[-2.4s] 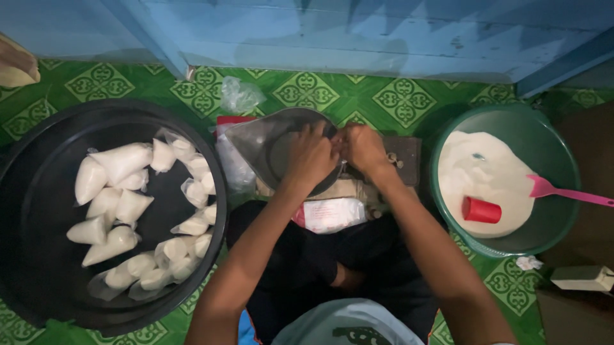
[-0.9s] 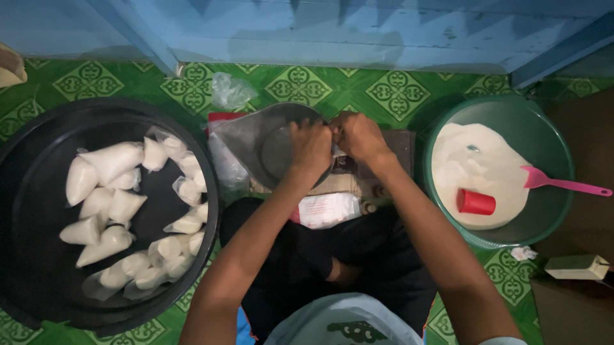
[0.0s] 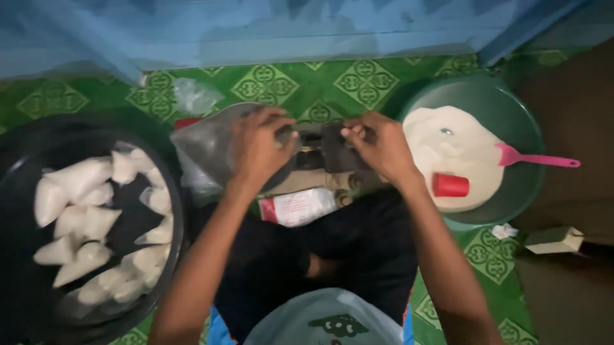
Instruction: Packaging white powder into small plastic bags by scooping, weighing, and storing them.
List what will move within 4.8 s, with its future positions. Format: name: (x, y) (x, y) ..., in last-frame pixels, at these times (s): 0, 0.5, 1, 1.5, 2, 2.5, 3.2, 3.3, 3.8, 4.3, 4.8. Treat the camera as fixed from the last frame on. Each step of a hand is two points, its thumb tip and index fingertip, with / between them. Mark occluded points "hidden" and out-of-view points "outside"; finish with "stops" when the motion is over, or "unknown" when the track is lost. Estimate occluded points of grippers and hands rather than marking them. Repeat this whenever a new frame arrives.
red plastic cup: (450, 186) (457, 183) (465, 163) (436, 152) (460, 160) (472, 159) (384, 128) (360, 126) (308, 124) (295, 125) (295, 125)
small clear bag of white powder: (285, 141) (279, 152) stops
left hand: (292, 140)/(292, 128) (250, 243)/(246, 232) (252, 251)/(241, 239) (253, 251)/(240, 239) (242, 254)/(230, 241) (248, 252)/(238, 239) (250, 258)/(244, 244) stops
right hand: (346, 133)/(346, 125) (454, 178)/(474, 173) (445, 167)/(478, 162) (426, 158)/(429, 153) (470, 164)/(470, 159) (478, 168)/(491, 157) (395, 139)/(406, 117) (370, 137)/(383, 112) (314, 143)/(327, 106) (303, 148)/(314, 107) (304, 149)/(313, 106)

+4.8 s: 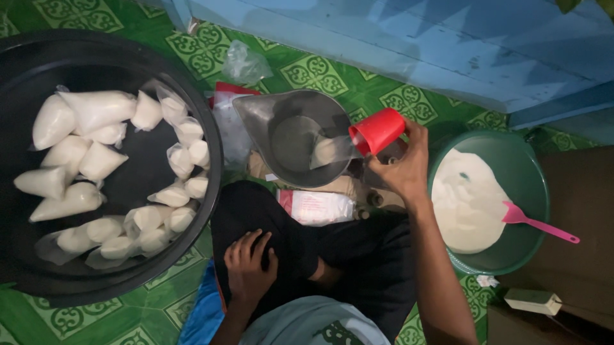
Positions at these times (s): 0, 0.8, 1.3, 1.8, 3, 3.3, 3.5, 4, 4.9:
red plastic cup: (377, 131) (374, 133) (377, 132) (380, 132) (375, 134) (375, 133) (374, 134) (371, 135) (429, 158)
right hand: (373, 157)/(400, 119) (370, 158)/(397, 119) (372, 158)/(399, 118) (373, 158)/(402, 119) (370, 159)/(396, 118) (370, 158)/(395, 118) (368, 158)/(393, 117) (365, 160)/(392, 120) (447, 170)/(450, 156)

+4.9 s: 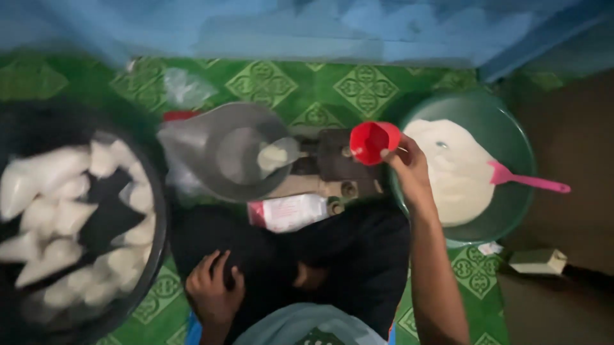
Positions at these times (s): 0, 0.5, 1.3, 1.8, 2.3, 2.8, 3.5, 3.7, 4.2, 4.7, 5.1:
red plastic cup: (374, 142) (453, 184) (433, 194) stops
small clear bag of white powder: (276, 155) (276, 155) (276, 155) (277, 153) (281, 151) (262, 154) (282, 144) (278, 143) (286, 147) (279, 150) (278, 150)
left hand: (233, 267)/(227, 253) (237, 258)/(229, 247) (239, 249)/(231, 232) (271, 167)/(258, 146) (267, 144)/(257, 139) (241, 150)/(237, 141) (270, 147)/(265, 135) (271, 149)/(264, 139) (275, 146)/(266, 131) (259, 143)/(253, 139) (257, 138)/(256, 145)
right hand: (385, 153)/(389, 135) (453, 182)/(485, 182) (433, 193)/(462, 184) (309, 154)/(319, 147) (285, 149)/(293, 149) (261, 149)/(269, 147) (276, 153)/(282, 129) (276, 143)/(283, 137) (284, 137)/(288, 125) (284, 171)/(281, 160) (282, 164)/(280, 160)

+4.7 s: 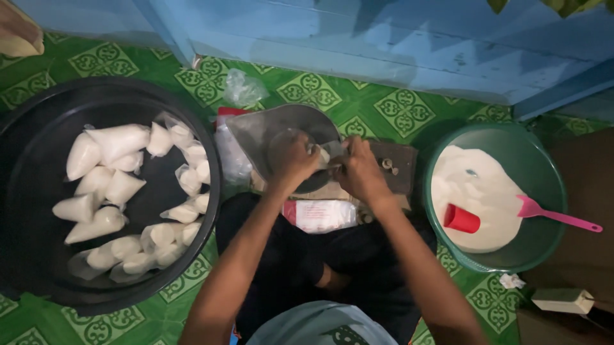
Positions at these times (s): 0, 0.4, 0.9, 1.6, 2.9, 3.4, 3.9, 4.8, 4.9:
red plastic cup: (461, 218) (461, 218) (461, 218) (461, 218) (487, 200) (494, 203) (502, 205) (407, 143) (393, 140)
left hand: (315, 144)/(307, 141) (315, 140)/(309, 147) (310, 137)/(306, 137) (275, 253)/(267, 235) unknown
right hand: (335, 173)/(334, 162) (334, 167)/(331, 163) (327, 152)/(335, 151) (495, 201)/(490, 194) (474, 198)/(482, 197) (507, 210)/(510, 208) (510, 215)/(526, 206) (413, 156)/(432, 134) (399, 151)/(416, 129)

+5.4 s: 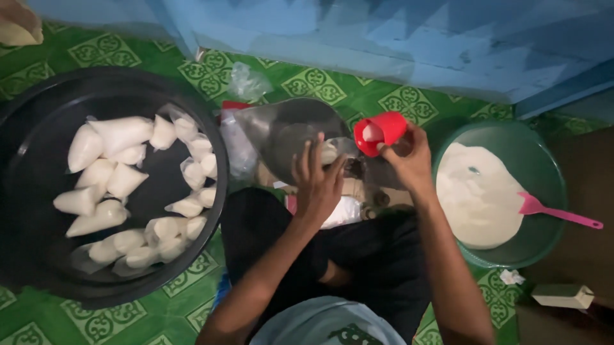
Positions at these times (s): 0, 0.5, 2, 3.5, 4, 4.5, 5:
red plastic cup: (380, 133) (375, 130) (362, 130) (359, 129) (355, 129) stops
left hand: (342, 169)/(346, 156) (343, 159)/(341, 153) (341, 164)/(342, 158) (320, 167)/(310, 135) stops
right hand: (375, 145)/(403, 124) (368, 148)/(400, 119) (352, 156)/(386, 115) (353, 156)/(380, 111) (349, 158)/(376, 112) stops

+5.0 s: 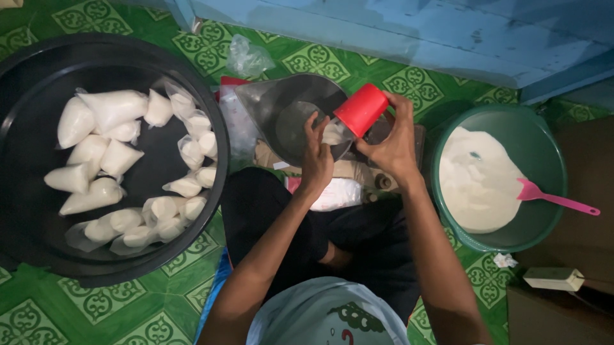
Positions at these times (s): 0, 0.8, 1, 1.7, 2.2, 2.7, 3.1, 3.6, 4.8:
red plastic cup: (362, 109) (365, 110) (365, 110) (367, 110) (393, 118) (499, 171) (480, 199) (479, 196) (459, 193)
small clear bag of white powder: (334, 133) (336, 133) (336, 133) (336, 133) (335, 130) (335, 130) (335, 130) (335, 130) (306, 126)
left hand: (324, 149)/(316, 113) (324, 147)/(316, 112) (323, 146)/(316, 111) (325, 147)/(318, 112) (321, 159)/(324, 125) (283, 214)/(265, 196) (303, 207)/(271, 190) (309, 177)/(291, 161) (291, 121)/(288, 111)
right hand: (354, 138)/(385, 90) (357, 139)/(389, 91) (357, 140)/(387, 91) (357, 140)/(388, 91) (390, 128)/(404, 114) (505, 181)/(496, 175) (462, 187)/(483, 209) (468, 189)/(496, 188) (314, 120)/(321, 124)

